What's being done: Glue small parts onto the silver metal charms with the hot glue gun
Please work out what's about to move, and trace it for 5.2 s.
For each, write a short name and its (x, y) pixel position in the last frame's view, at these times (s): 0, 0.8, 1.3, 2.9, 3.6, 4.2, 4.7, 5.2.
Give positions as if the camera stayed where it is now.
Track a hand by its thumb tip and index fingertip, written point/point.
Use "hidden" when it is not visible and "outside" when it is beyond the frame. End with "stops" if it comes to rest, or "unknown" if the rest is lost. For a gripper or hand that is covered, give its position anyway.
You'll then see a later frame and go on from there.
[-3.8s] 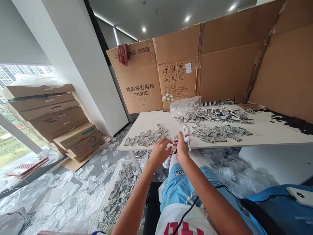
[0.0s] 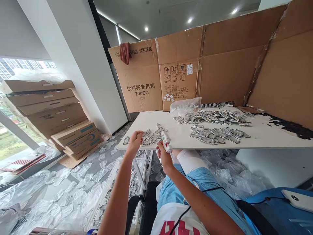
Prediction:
white hot glue gun: (166, 141) (161, 143) stops
left hand: (144, 132)/(143, 134) (147, 134)/(144, 132) (148, 134)/(146, 132) (147, 133)/(145, 131) (147, 132)/(143, 130) (151, 133)/(147, 132) stops

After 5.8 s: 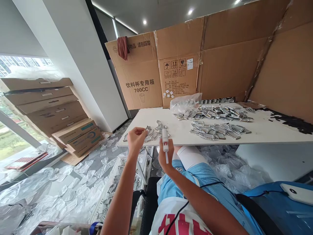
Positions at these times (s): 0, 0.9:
white hot glue gun: (165, 139) (178, 128)
silver metal charm: (148, 130) (141, 130)
right hand: (162, 139)/(163, 145) (171, 125)/(172, 131)

